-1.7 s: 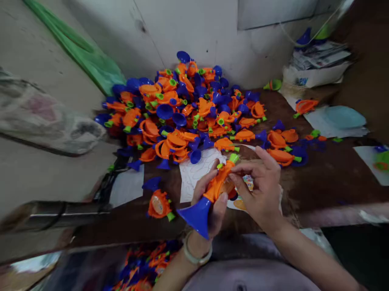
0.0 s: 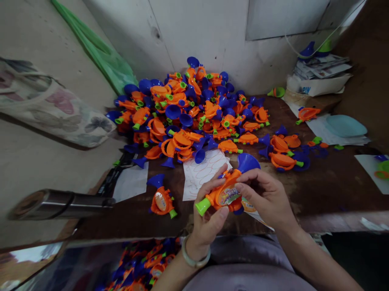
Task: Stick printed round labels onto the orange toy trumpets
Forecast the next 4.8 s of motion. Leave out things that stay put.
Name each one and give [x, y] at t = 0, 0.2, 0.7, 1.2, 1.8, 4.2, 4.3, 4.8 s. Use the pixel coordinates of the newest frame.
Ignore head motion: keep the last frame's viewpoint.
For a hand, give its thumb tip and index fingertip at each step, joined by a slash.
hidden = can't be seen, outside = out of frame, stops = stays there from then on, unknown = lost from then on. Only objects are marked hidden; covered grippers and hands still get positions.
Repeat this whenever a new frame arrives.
orange toy trumpet: [226, 192] [226, 194] [227, 196] [227, 194] [228, 193] hidden hidden [177, 192]
sheet of oval stickers: [249, 207] [249, 207] [249, 207] [249, 207] [249, 207] [249, 207] [249, 207] [244, 196]

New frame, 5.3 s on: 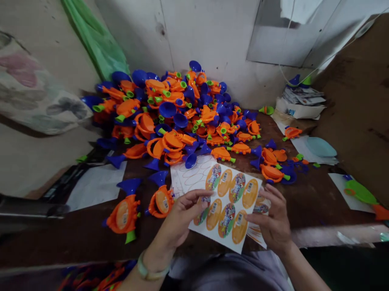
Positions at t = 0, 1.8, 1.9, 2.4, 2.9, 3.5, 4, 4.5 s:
orange toy trumpet: [221, 154] [221, 154] [221, 154] [221, 154] [221, 154] [242, 154] [219, 155] [240, 193]
sheet of oval stickers: [227, 206] [224, 191] [221, 193] [220, 210] [216, 202] stops
oval cartoon sticker: [202, 209] [199, 185] [205, 184] [226, 193] [206, 247] hidden hidden [327, 176]
oval orange sticker: [214, 214] hidden hidden [217, 198] [197, 259] [222, 228] [246, 224] [293, 163]
oval cartoon sticker: [227, 220] hidden hidden hidden [210, 212] [210, 212] [210, 212] hidden
oval orange sticker: [239, 227] [221, 199] [223, 201] [225, 212] [219, 216] stops
left hand: [213, 204]/[213, 194] [210, 184]/[197, 183] [215, 188]/[204, 187] [218, 191]/[207, 193] [193, 150]/[195, 141] [251, 147]/[245, 154] [222, 163]/[221, 153] [238, 198]/[239, 189]
right hand: [256, 209]/[244, 216] [229, 225]/[218, 219] [231, 203]/[225, 186] [238, 207]/[224, 208] [216, 261]/[205, 262] [231, 233]/[229, 230] [252, 219]/[258, 203] [276, 196]/[326, 181]

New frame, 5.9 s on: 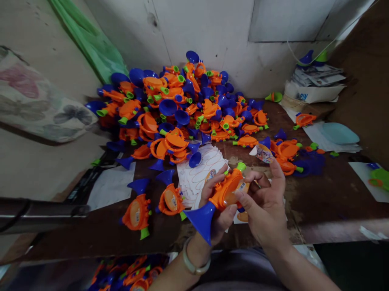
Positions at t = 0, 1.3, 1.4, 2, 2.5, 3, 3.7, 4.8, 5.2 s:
orange toy trumpet: [225, 191] [223, 188] [224, 189] [224, 194] [257, 169] [224, 192] [227, 189] [228, 194] [164, 193]
oval cartoon sticker: [262, 153] [261, 153] [269, 157] [266, 151] [312, 143] [241, 196] [240, 194] [230, 199] [186, 201]
oval orange sticker: [236, 192] [234, 192] [233, 193] [229, 198] hidden hidden hidden hidden hidden
left hand: [237, 205]/[224, 178] [227, 201]/[221, 178] [226, 200]/[220, 179] [226, 207]/[217, 183] [239, 207]/[233, 186] [232, 203]/[220, 178] [232, 204]/[225, 177] [229, 208]/[225, 182] [177, 208]/[176, 187]
right hand: [235, 190]/[269, 160] [236, 187]/[268, 161] [241, 186]/[276, 164] [237, 183]/[268, 159] [256, 173]/[289, 157] [242, 185]/[248, 184] [232, 196]/[247, 186] [238, 184]/[238, 187] [231, 181]/[238, 162]

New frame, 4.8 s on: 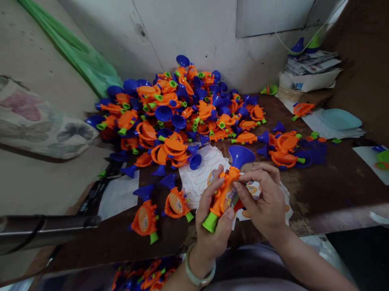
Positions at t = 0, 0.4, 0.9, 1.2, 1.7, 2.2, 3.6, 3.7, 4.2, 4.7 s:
orange toy trumpet: [226, 192] [166, 197] [157, 208] stops
sheet of oval stickers: [213, 179] [213, 179] [220, 191] [213, 201] [212, 198] [217, 197] [216, 192] [220, 194] [236, 188] [236, 191]
oval cartoon sticker: [230, 196] [189, 202] [154, 208] stops
oval cartoon sticker: hidden [223, 207] [219, 204] [219, 216] [225, 205] [229, 209] [239, 180] [240, 192] hidden hidden
oval orange sticker: hidden [233, 209] [229, 209] [230, 228] [236, 213] [241, 216] [236, 210] [240, 210] [252, 202] [252, 203]
left hand: [230, 206]/[223, 181] [181, 210]/[177, 190] [206, 217]/[178, 193] [206, 202]/[211, 181] [217, 195]/[215, 179] [218, 196]/[216, 182] [213, 186]/[204, 176] [218, 186]/[208, 174] [227, 181]/[218, 171] [231, 181]/[225, 174]
right hand: [237, 181]/[237, 184] [232, 179]/[238, 159] [238, 173]/[238, 165] [237, 175]/[242, 166] [233, 193]/[230, 194] [240, 192]/[235, 194] [248, 196]/[242, 195] [253, 198]/[245, 202] [264, 199]/[262, 195] [261, 191]/[253, 191]

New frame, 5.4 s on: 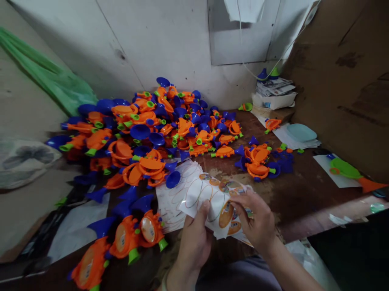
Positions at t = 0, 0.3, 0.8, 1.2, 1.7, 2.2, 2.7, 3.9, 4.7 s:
orange toy trumpet: [151, 165] [151, 165] [151, 163] [133, 163] [183, 219] [184, 218] [190, 214] [192, 213] [184, 218]
sheet of oval stickers: [210, 204] [211, 197] [216, 196] stops
oval cartoon sticker: hidden hidden hidden [238, 165] [226, 162] [228, 179] [226, 173] [238, 174] [251, 162]
oval orange sticker: [226, 214] [220, 224] [208, 243] [226, 213] [201, 217] [197, 222] [199, 218] [199, 224] [218, 212]
left hand: [211, 198]/[205, 188] [214, 188]/[214, 185] [163, 167]/[167, 158] [148, 158]/[147, 153] [192, 239]/[180, 209] [199, 231]/[187, 218] [198, 224]/[191, 216] [197, 224]/[191, 217] [171, 228]/[176, 219]
right hand: [236, 200]/[230, 198] [224, 289]/[216, 290] [227, 229]/[219, 234] [230, 204]/[245, 178] [203, 212]/[232, 178] [203, 218]/[234, 194] [205, 213]/[233, 189] [212, 211]/[242, 182] [218, 203]/[251, 175]

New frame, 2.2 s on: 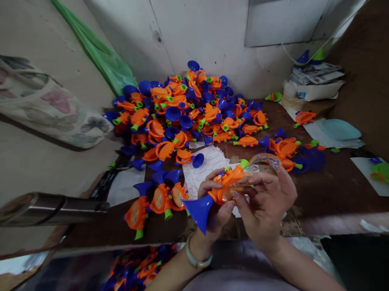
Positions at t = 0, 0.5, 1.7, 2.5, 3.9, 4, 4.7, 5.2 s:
orange toy trumpet: [226, 185] [227, 184] [226, 185] [221, 187] [227, 190] [228, 191] [232, 196] [237, 190]
oval cartoon sticker: [266, 160] [264, 155] [280, 155] [297, 145] [264, 158] [267, 161] [267, 144] [271, 147]
oval orange sticker: [233, 192] [234, 190] [237, 193] [254, 187] [236, 196] [236, 198] [235, 199] [238, 194]
left hand: [232, 201]/[219, 190] [228, 197]/[220, 191] [228, 197]/[222, 190] [208, 194]/[210, 189] [223, 203]/[219, 195] [222, 203]/[217, 196] [228, 208]/[223, 201] [228, 197]/[227, 183]
right hand: [234, 193]/[278, 171] [236, 189]/[273, 168] [246, 186]/[285, 163] [252, 181]/[294, 158] [233, 197]/[273, 172] [238, 197]/[278, 176] [244, 181]/[261, 167] [248, 177]/[274, 153]

